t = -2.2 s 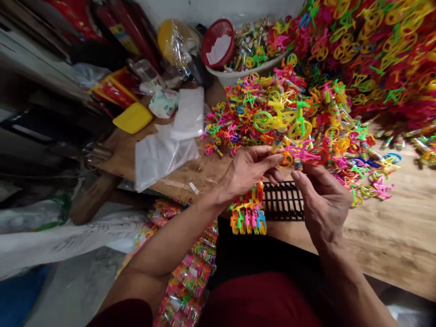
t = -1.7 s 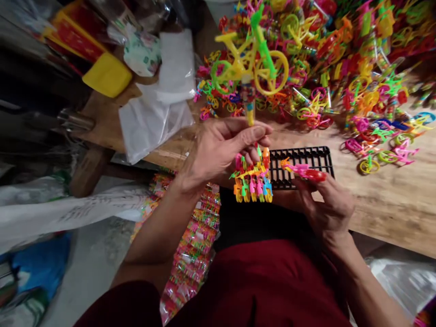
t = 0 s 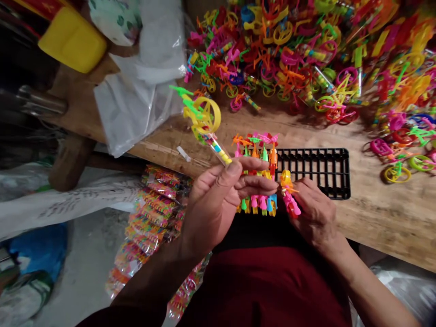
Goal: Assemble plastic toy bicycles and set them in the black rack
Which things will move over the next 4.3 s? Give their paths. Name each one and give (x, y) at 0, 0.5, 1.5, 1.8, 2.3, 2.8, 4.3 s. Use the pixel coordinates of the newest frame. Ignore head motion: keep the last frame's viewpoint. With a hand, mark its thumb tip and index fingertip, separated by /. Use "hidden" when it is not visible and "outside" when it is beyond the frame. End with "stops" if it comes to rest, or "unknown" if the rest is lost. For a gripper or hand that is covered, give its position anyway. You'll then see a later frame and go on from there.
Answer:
yellow toy bicycle with green handlebars: (201, 118) (193, 117) (385, 231) (346, 226) (288, 221) (287, 218) (309, 206)
left hand: (245, 154)/(259, 167) (238, 154)/(251, 166) (342, 261)/(333, 244) (270, 197)/(275, 188) (262, 185)/(273, 177) (259, 184)/(270, 177) (272, 195)/(267, 164)
right hand: (286, 199)/(277, 200) (280, 200)/(271, 189) (334, 245)/(325, 236) (325, 209)/(324, 209) (283, 194)/(274, 187) (282, 192)/(282, 198) (291, 175)/(282, 164)

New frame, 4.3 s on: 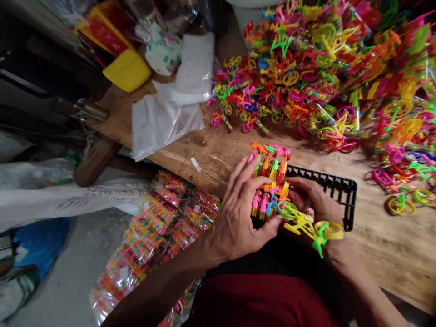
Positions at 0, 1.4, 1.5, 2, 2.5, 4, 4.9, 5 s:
yellow toy bicycle with green handlebars: (310, 227) (348, 210) (343, 195) (318, 201) (334, 197) (297, 171) hidden hidden
left hand: (274, 211)/(272, 182) (274, 208)/(284, 171) (280, 201)/(295, 163) (286, 198)/(306, 152) (281, 217)/(311, 164) (285, 165)/(306, 150) (308, 164)/(305, 158) (307, 162)/(303, 160)
right hand: (294, 194)/(286, 183) (322, 193)/(320, 186) (328, 197)/(330, 184) (345, 216)/(336, 195) (341, 213)/(340, 209) (298, 174)/(292, 181) (373, 151)/(361, 148) (371, 140)/(360, 138)

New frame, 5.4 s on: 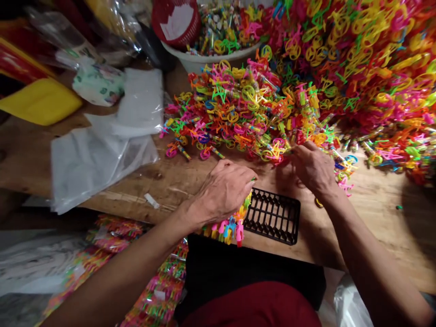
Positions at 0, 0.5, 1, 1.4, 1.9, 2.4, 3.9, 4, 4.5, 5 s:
orange toy bicycle with green handlebars: hidden (290, 198) (289, 200) (297, 207) (272, 202) (258, 231) (248, 231) stops
left hand: (253, 181)/(254, 181) (254, 182)/(254, 181) (254, 182)/(256, 179) (255, 182)/(255, 181) (254, 182)/(255, 181) (254, 182)/(257, 181) (254, 244)/(255, 216) (253, 246)/(256, 215) (254, 247)/(251, 217) (258, 240)/(266, 207)
right hand: (293, 152)/(291, 154) (307, 211)/(302, 203) (300, 207)/(299, 203) (301, 214)/(299, 208) (269, 200)/(265, 204) (254, 227)/(250, 233) (269, 221)/(262, 212) (285, 201)/(278, 193) (279, 155)/(278, 155) (287, 209)/(285, 202)

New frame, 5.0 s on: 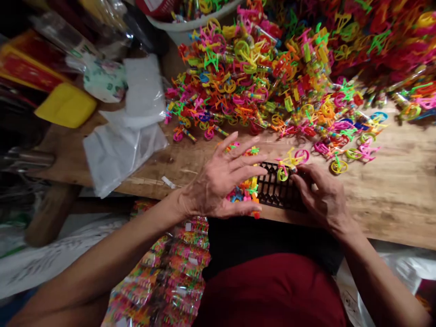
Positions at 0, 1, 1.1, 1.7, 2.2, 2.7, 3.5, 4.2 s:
yellow toy bicycle with pink handlebars: (292, 163) (278, 165) (274, 161) (268, 162) (262, 166) (264, 165) (259, 166) (262, 170)
left hand: (262, 204)/(270, 173) (259, 151)/(261, 150) (259, 151)/(261, 149) (257, 150)/(260, 151) (258, 149)/(263, 145) (260, 150)/(262, 148) (262, 150)/(267, 143) (267, 152)/(269, 153)
right hand: (295, 177)/(293, 170) (273, 170)/(271, 176) (270, 167)/(271, 176) (268, 167)/(269, 176) (266, 169)/(262, 174) (268, 173)/(262, 173) (266, 168)/(259, 171) (332, 151)/(331, 137)

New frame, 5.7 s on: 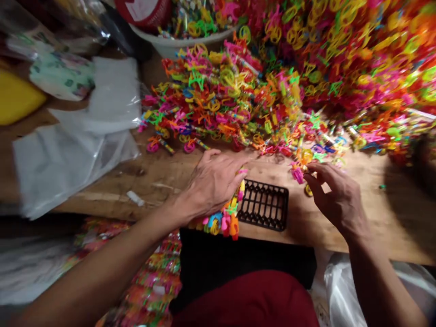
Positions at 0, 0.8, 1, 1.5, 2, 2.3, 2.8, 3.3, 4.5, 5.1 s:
orange toy bicycle with pink and yellow wheels: (302, 166) (290, 204) (287, 214) (252, 217) (257, 221) (248, 219) (242, 216) (241, 220) stops
pink toy bicycle with red and lime wheels: hidden hidden hidden hidden hidden hidden hidden (314, 165) (302, 168) (286, 190)

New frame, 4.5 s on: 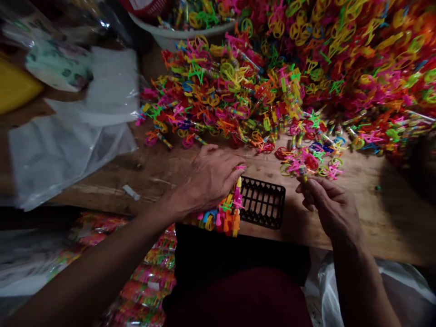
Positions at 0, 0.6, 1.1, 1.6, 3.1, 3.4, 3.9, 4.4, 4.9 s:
pink toy bicycle with red and lime wheels: (300, 166) (283, 188) (271, 184) (251, 181) (247, 181) (247, 181) hidden hidden hidden
orange toy bicycle with red and yellow wheels: hidden hidden hidden hidden hidden (293, 149) (274, 209) (283, 215) (261, 217)
left hand: (243, 168)/(244, 166) (243, 169)/(244, 166) (243, 170)/(245, 167) (242, 169)/(246, 165) (249, 174)/(250, 169) (251, 173)/(253, 150) (249, 181)/(258, 162) stops
right hand: (309, 178)/(301, 185) (273, 204)/(276, 195) (263, 193)/(258, 191) (252, 187)/(247, 194) (289, 136)/(287, 139) (289, 155)/(287, 152) (270, 221)/(268, 215) (274, 223)/(279, 221) (255, 224)/(251, 223)

